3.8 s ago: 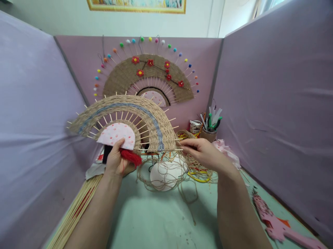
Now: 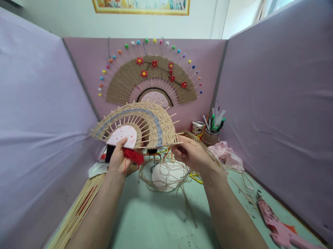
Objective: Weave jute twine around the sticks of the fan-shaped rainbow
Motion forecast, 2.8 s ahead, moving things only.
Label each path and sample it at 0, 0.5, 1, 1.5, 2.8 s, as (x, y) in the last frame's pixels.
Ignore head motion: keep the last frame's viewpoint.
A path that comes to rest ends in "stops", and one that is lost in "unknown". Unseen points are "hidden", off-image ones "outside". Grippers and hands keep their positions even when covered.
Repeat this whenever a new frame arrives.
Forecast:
woven fan with blue stripe and red tassel: (133, 128) (133, 128) (138, 130) (136, 131) (138, 134)

